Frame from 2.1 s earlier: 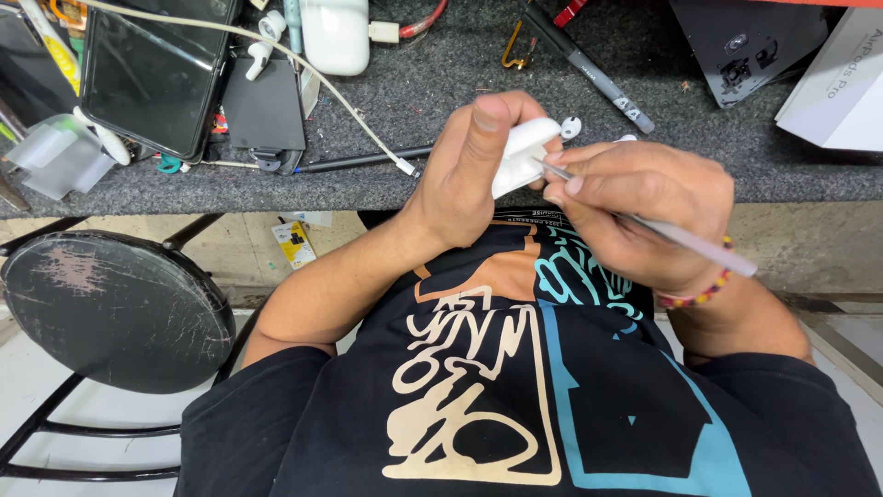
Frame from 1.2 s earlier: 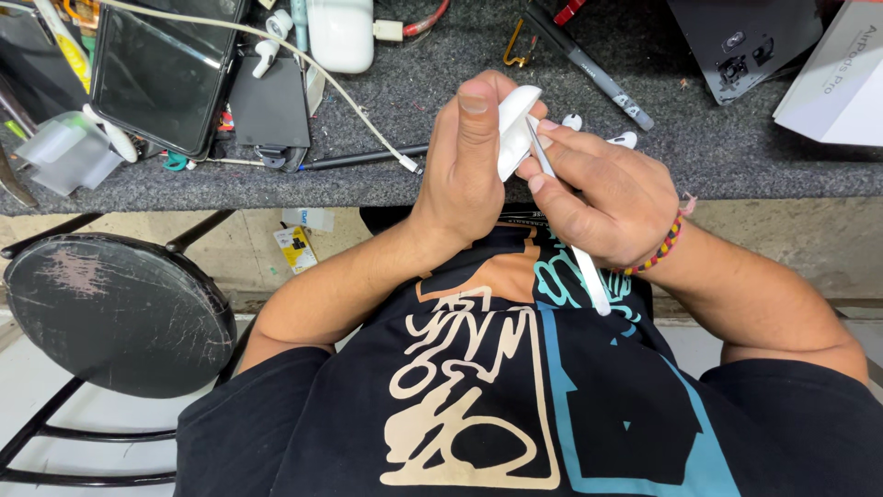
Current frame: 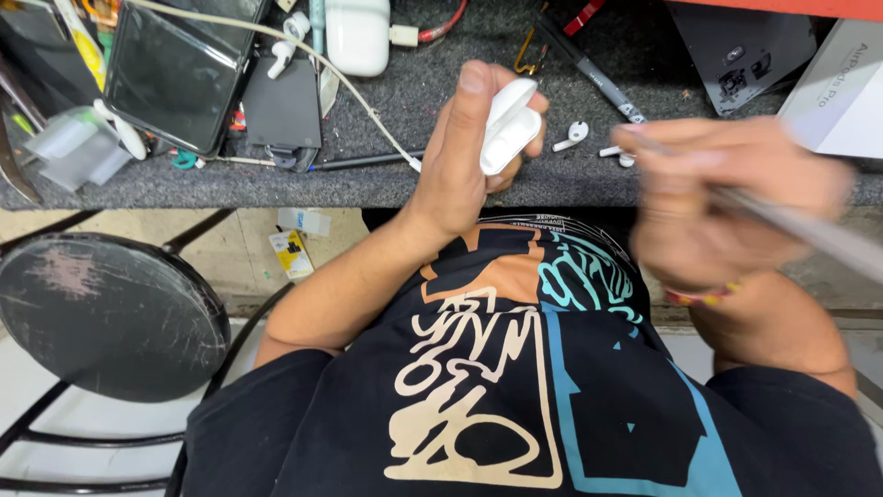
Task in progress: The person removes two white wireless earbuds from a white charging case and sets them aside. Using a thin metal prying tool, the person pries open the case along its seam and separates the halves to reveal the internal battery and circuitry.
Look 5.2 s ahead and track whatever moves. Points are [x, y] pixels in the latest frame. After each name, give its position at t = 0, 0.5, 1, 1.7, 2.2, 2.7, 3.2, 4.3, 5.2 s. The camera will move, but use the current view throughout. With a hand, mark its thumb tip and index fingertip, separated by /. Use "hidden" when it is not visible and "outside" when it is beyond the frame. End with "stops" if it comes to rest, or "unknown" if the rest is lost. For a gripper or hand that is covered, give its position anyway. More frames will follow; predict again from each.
white earbud charging case: [509, 127] [517, 127] [636, 219] [670, 374] [685, 436] [684, 442] [696, 440] [608, 169] [535, 160]
long metal tweezers: [766, 210] [672, 151] [779, 268] [824, 350] hidden hidden hidden [780, 160] [648, 250]
left hand: [461, 75]/[541, 109] [441, 55]/[565, 84] [591, 99]/[686, 127] [626, 346]/[670, 317] [599, 460]/[637, 448] [606, 466]/[608, 450] [603, 466]/[619, 448] [574, 188]/[592, 144] [517, 96]/[577, 139]
right hand: [631, 149]/[655, 146] [626, 148]/[610, 148] [625, 293]/[675, 218] [707, 321]/[722, 301] [804, 426]/[811, 441] [771, 351]/[775, 397] [807, 394]/[793, 414] [634, 185]/[652, 148] [595, 237]/[581, 195]

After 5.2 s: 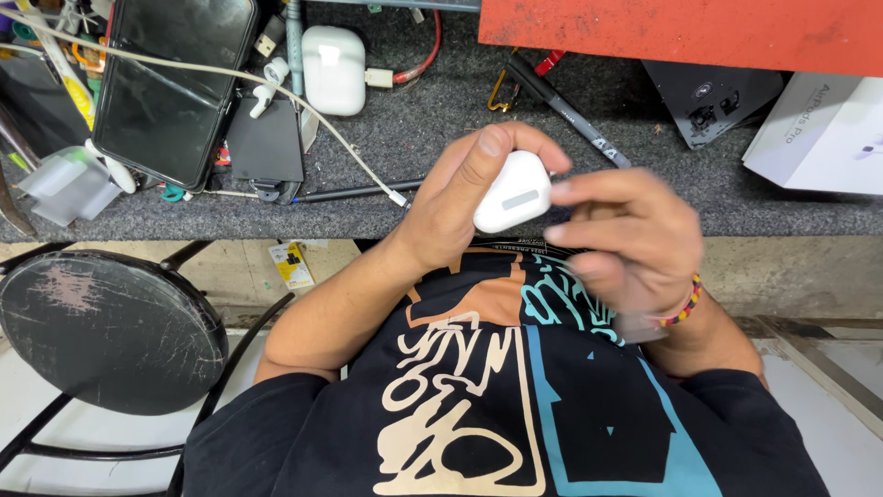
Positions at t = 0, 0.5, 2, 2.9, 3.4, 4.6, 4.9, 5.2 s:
white earbud charging case: [512, 192] [518, 192] [492, 162] [511, 140] [512, 157] [511, 169] stops
long metal tweezers: [621, 283] [622, 268] [724, 169] [688, 190] [714, 196] [668, 215] stops
left hand: [490, 134]/[554, 169] [502, 138]/[549, 179] [483, 109]/[542, 184] [456, 74]/[557, 156] [491, 101]/[557, 161] [493, 135]/[537, 164] stops
right hand: [568, 270]/[558, 225] [561, 253]/[580, 218] [726, 177]/[689, 169] [642, 195]/[633, 178] [659, 205]/[673, 175] [594, 192]/[643, 188] stops

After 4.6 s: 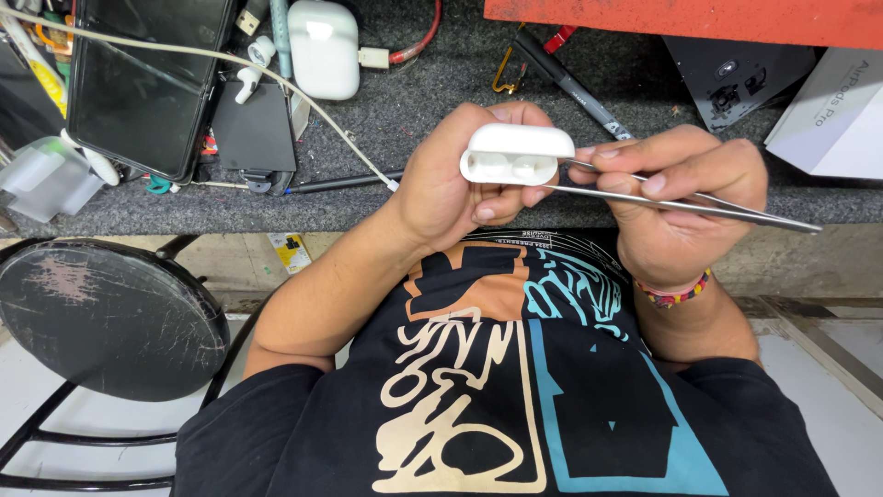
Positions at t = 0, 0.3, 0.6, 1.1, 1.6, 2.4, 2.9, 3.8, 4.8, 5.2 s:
white earbud charging case: [516, 155] [519, 155] [519, 155] [513, 159] [514, 167] [511, 188] [496, 268] [493, 291] [524, 233] [501, 143]
long metal tweezers: [684, 204] [678, 208] [680, 210] [651, 220] [665, 175] [660, 211] [634, 300] [646, 305] [667, 261] [758, 229]
left hand: [498, 118]/[544, 150] [501, 118]/[545, 148] [500, 116]/[544, 154] [494, 121]/[525, 159] [495, 128]/[526, 164] [498, 153]/[531, 190] [475, 229]/[531, 249] [483, 266]/[521, 279] [505, 184]/[538, 214] [479, 102]/[554, 132]
right hand: [605, 180]/[658, 175] [608, 183]/[658, 176] [610, 179]/[656, 175] [578, 178]/[625, 190] [589, 167]/[632, 165] [594, 198]/[628, 196] [573, 301]/[595, 289] [583, 320]/[606, 305] [607, 243]/[641, 244] [708, 214]/[749, 201]

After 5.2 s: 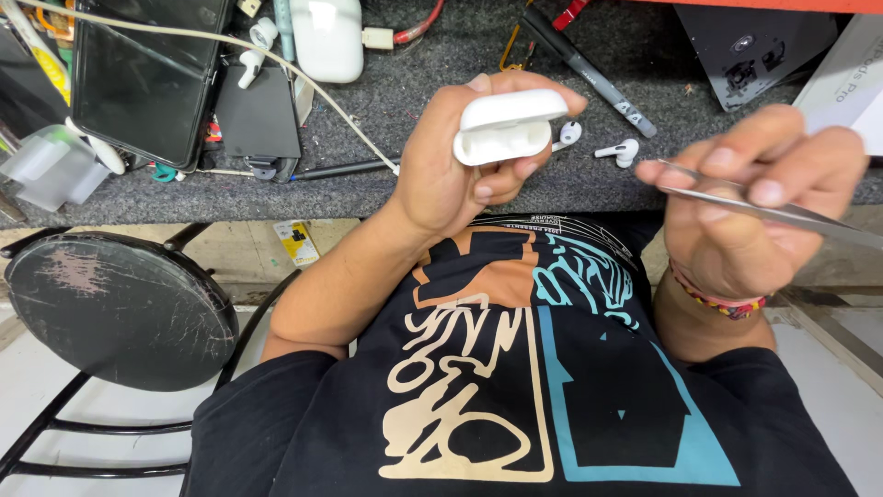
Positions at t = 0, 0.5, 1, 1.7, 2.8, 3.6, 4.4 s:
white earbud charging case: [508, 127] [528, 116] [546, 123] [541, 136] [528, 151] [532, 173] [533, 167]
long metal tweezers: [773, 211] [689, 184] [676, 158] [635, 184] [699, 202] [703, 168] [665, 242]
left hand: [485, 85]/[562, 115] [520, 111]/[536, 42] [522, 110]/[533, 97] [488, 87]/[588, 115] [502, 70]/[590, 117] [529, 124]/[588, 138] [513, 113]/[580, 144]
right hand: [721, 196]/[764, 183] [644, 173]/[665, 143] [578, 152]/[646, 137] [563, 143]/[617, 167] [611, 175]/[652, 172] [611, 185]/[641, 170] [577, 205]/[613, 207]

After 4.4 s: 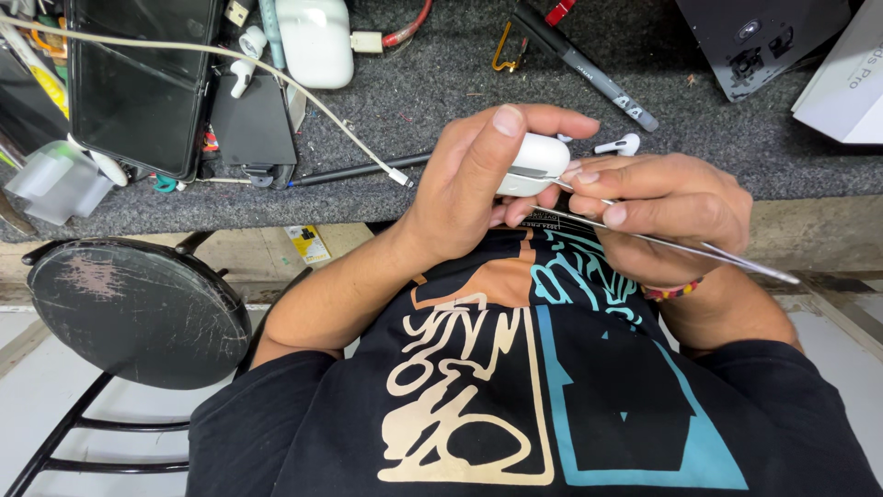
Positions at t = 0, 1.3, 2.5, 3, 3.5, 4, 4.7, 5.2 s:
long metal tweezers: [669, 240] [701, 201] [722, 187] [690, 214] [660, 223] [682, 194] [609, 247] [593, 255]
left hand: [507, 113]/[580, 140] [508, 119]/[577, 164] [506, 118]/[583, 170] [504, 117]/[585, 161] [480, 119]/[582, 150] [475, 130]/[583, 141] [465, 126]/[578, 154] [455, 119]/[571, 154]
right hand: [578, 202]/[615, 205] [599, 194]/[633, 188] [629, 184]/[677, 171] [626, 220]/[668, 182] [593, 226]/[639, 205] [595, 206]/[632, 182] [542, 247]/[587, 243] [533, 247]/[565, 255]

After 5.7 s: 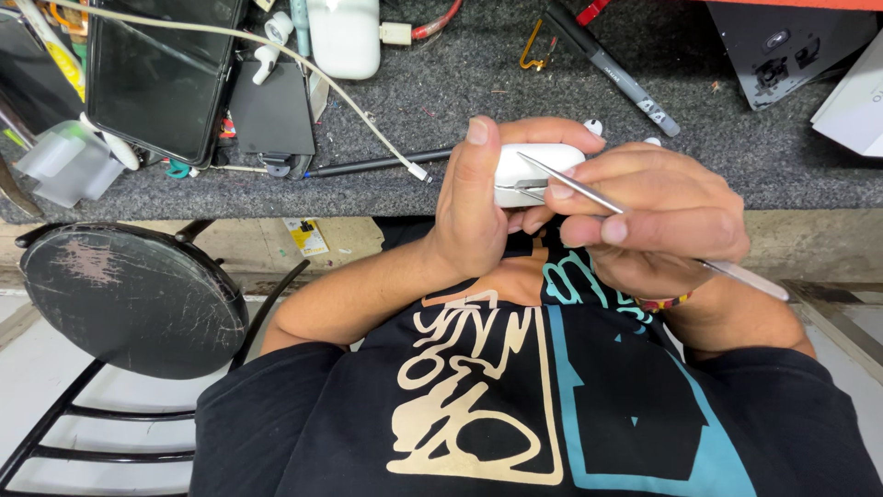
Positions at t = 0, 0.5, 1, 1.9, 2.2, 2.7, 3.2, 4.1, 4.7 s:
white earbud charging case: [535, 174] [536, 168] [531, 166] [537, 177] [541, 179] [547, 187] [547, 180] [538, 168] [530, 161]
long metal tweezers: [651, 229] [634, 232] [591, 250] [691, 215] [717, 217] [700, 228] [693, 224] [669, 237] [609, 253]
left hand: [476, 118]/[586, 157] [474, 103]/[591, 158] [465, 101]/[584, 157] [474, 123]/[592, 163] [477, 125]/[594, 162] [495, 138]/[599, 168] [494, 127]/[599, 168] [476, 116]/[593, 138] [456, 107]/[579, 137]
right hand: [557, 230]/[616, 220] [552, 236]/[579, 224] [526, 231]/[559, 245] [585, 214]/[638, 200] [615, 214]/[679, 197] [588, 227]/[640, 213] [582, 228]/[638, 211] [571, 223]/[626, 218] [539, 237]/[567, 242]

